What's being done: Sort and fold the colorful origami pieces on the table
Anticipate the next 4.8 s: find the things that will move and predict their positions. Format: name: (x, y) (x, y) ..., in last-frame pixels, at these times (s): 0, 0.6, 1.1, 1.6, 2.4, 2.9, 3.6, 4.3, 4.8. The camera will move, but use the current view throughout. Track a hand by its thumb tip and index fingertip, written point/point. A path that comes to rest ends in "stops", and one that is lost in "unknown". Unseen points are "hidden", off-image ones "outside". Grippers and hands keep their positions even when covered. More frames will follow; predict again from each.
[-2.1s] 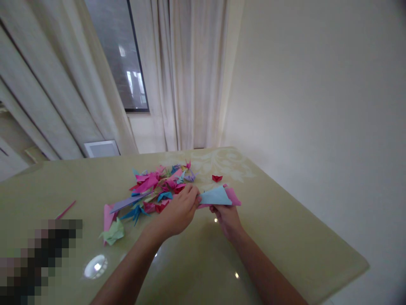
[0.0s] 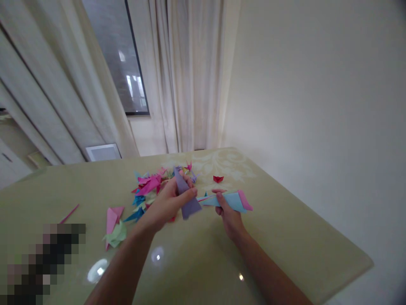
stack of folded paper planes: (232, 202) (239, 201) (235, 201) (222, 200) (216, 201) (220, 209) (213, 192) (226, 198) (227, 198)
light blue paper plane: (231, 201) (240, 199) (237, 200) hidden hidden hidden hidden hidden hidden
purple paper plane: (186, 197) (223, 202) (219, 201) (218, 204) (216, 205) (219, 212) (214, 194) (226, 197) (227, 197)
pink paper plane: (180, 199) (180, 199) (180, 199) (180, 199) (180, 199) (180, 199) (180, 199) (181, 206) (181, 210)
left hand: (199, 188)/(192, 187) (216, 196)/(215, 196) (219, 200)/(202, 184) (212, 207)/(212, 210) (212, 210)/(206, 211) (212, 216)/(209, 214) (214, 205)/(212, 213) (180, 202)/(181, 201) (178, 210)/(179, 209)
right hand: (218, 192)/(214, 191) (225, 191)/(224, 184) (220, 195)/(219, 190) (220, 194)/(214, 194) (223, 195)/(220, 187) (221, 194)/(218, 188) (235, 203)/(227, 180) (220, 190)/(219, 194) (221, 189)/(221, 192)

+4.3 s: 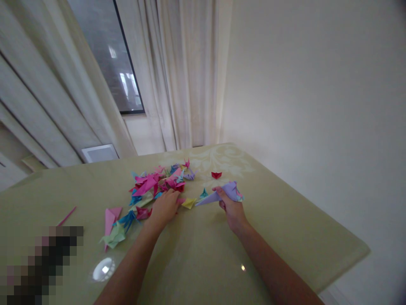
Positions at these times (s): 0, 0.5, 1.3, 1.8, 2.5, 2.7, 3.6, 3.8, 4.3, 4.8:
stack of folded paper planes: (225, 194) (225, 193) (235, 190) (234, 190) (222, 187) (227, 193) (225, 196) (222, 197) (219, 202) (224, 200)
purple paper plane: (224, 193) (225, 192) (236, 189) (242, 188) hidden hidden hidden hidden hidden hidden
pink paper plane: (179, 204) (180, 207) (222, 199) (227, 189) (219, 185) (224, 192) (224, 195) (220, 196) (219, 200) (225, 200)
left hand: (179, 200)/(180, 199) (177, 207)/(178, 207) (208, 189)/(203, 190) (211, 193)/(204, 195) (205, 196)/(206, 203) (215, 207)/(213, 210) (213, 211)/(209, 209) (208, 209)/(204, 209) (207, 206)/(204, 209) (212, 191)/(221, 196)
right hand: (217, 186)/(217, 190) (219, 185)/(219, 188) (224, 184)/(224, 186) (227, 184)/(226, 185) (239, 185)/(222, 186) (220, 187)/(217, 192) unknown

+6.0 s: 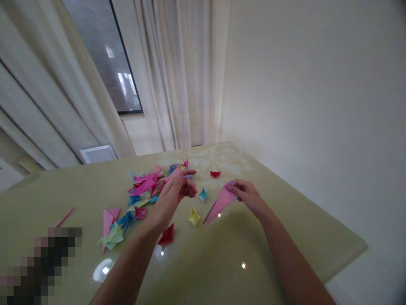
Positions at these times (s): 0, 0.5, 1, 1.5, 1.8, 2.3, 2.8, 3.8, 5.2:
stack of folded paper planes: (221, 202) (223, 205) (215, 205) (216, 208) (222, 206) (221, 254) stops
pink paper plane: (222, 202) (233, 212) (221, 226) (210, 226) (215, 222) (232, 261) stops
small light blue origami: (203, 196) (203, 196) (203, 196) (203, 196) (203, 196) (203, 196) (210, 201) (227, 196) hidden
red origami boat: (167, 236) (167, 236) (167, 236) (167, 236) (167, 236) hidden hidden hidden (210, 206)
left hand: (183, 171)/(196, 174) (197, 209)/(199, 205) (178, 223)/(182, 214) (164, 221)/(167, 207) (166, 224)/(165, 206) (173, 215)/(178, 216) (173, 218)/(174, 211) (192, 235)/(191, 214) (177, 194)/(180, 194)
right hand: (226, 188)/(227, 193) (224, 190)/(228, 196) (221, 190)/(225, 196) (221, 193)/(226, 199) (222, 199)/(226, 202) (220, 196)/(219, 187) (217, 202)/(213, 203) (230, 186)/(227, 186) (212, 202)/(208, 198)

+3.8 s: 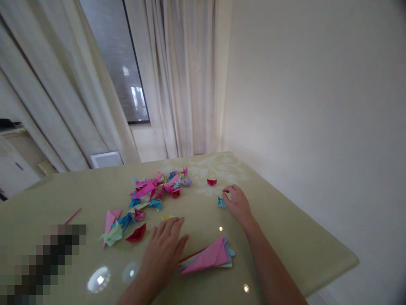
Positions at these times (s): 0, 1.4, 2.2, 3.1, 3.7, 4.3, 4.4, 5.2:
red origami boat: (136, 234) (136, 234) (136, 234) (136, 234) (208, 218) (206, 213) stops
red origami boat: hidden (204, 212) (206, 208) hidden hidden hidden hidden (214, 204)
small blue origami: (155, 205) (155, 205) (155, 205) (155, 205) (213, 214) (216, 218) stops
left hand: (185, 238)/(186, 218) (175, 199)/(178, 199) (167, 202)/(173, 199) (150, 214)/(143, 214) (173, 199)/(176, 195) (172, 204)/(172, 183) unknown
right hand: (225, 193)/(222, 193) (206, 208)/(203, 204) (202, 215)/(199, 201) (216, 196)/(213, 195) (210, 202)/(204, 201) (211, 201)/(210, 191) (217, 194)/(217, 186) (210, 200)/(207, 200)

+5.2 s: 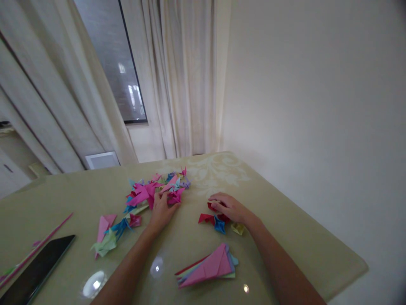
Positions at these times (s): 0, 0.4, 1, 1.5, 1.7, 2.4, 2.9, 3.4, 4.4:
pink paper plane: (171, 182) (171, 182) (171, 182) (171, 182) (171, 182) (197, 198) (206, 246) stops
magenta paper pinwheel: (145, 194) (145, 194) (145, 194) (145, 194) (145, 194) (145, 194) (145, 194) (148, 185) (206, 163)
bunch of magenta and pastel paper cranes: (175, 197) (182, 196) (181, 193) (219, 189) (221, 189) (214, 192) (206, 195) stops
left hand: (177, 202)/(172, 192) (181, 204)/(179, 194) (176, 204)/(175, 186) (171, 201)/(168, 193) (172, 200)/(171, 201) (181, 207)/(183, 214) (156, 207)/(163, 199) (143, 185)/(146, 184) (203, 164)/(202, 164)
right hand: (211, 204)/(207, 204) (207, 198)/(204, 195) (182, 202)/(176, 188) (213, 192)/(215, 185) (215, 187)/(217, 178) (201, 197)/(197, 178) (196, 209)/(189, 190) (201, 190)/(196, 179) (216, 185)/(215, 182)

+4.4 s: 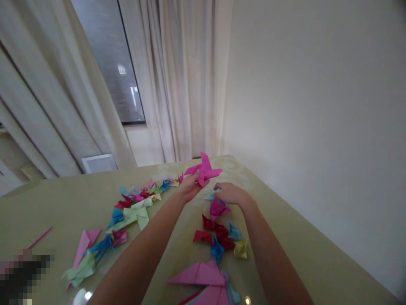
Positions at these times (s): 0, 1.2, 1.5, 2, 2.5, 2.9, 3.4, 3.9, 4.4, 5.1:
magenta paper pinwheel: (204, 170) (198, 183) (199, 177) (200, 179) stops
pale green paper pinwheel: (136, 213) (148, 195) (151, 192) (179, 190) (194, 183) (204, 178) stops
small red origami: (124, 203) (124, 203) (124, 203) (124, 203) (149, 204) (171, 205) (224, 198) (232, 206) (235, 205) (235, 205)
small magenta origami: hidden hidden hidden (138, 201) (138, 201) (138, 201) (147, 201) (157, 201) (222, 220) (248, 233)
small pale yellow origami: (156, 197) (156, 197) (156, 197) (156, 197) (156, 197) (156, 197) (156, 197) (156, 197) (156, 197) (163, 205)
left hand: (201, 171)/(200, 171) (132, 203)/(135, 206) (137, 192)/(143, 191) (162, 200)/(166, 198) (126, 209)/(134, 205) (163, 207)/(168, 206) (152, 208)/(161, 195) (160, 205)/(161, 201) (181, 216)/(180, 200) (161, 207)/(165, 203)
right hand: (215, 195)/(214, 191) (200, 190)/(202, 184) (194, 184)/(197, 181) (178, 189)/(182, 185) unknown

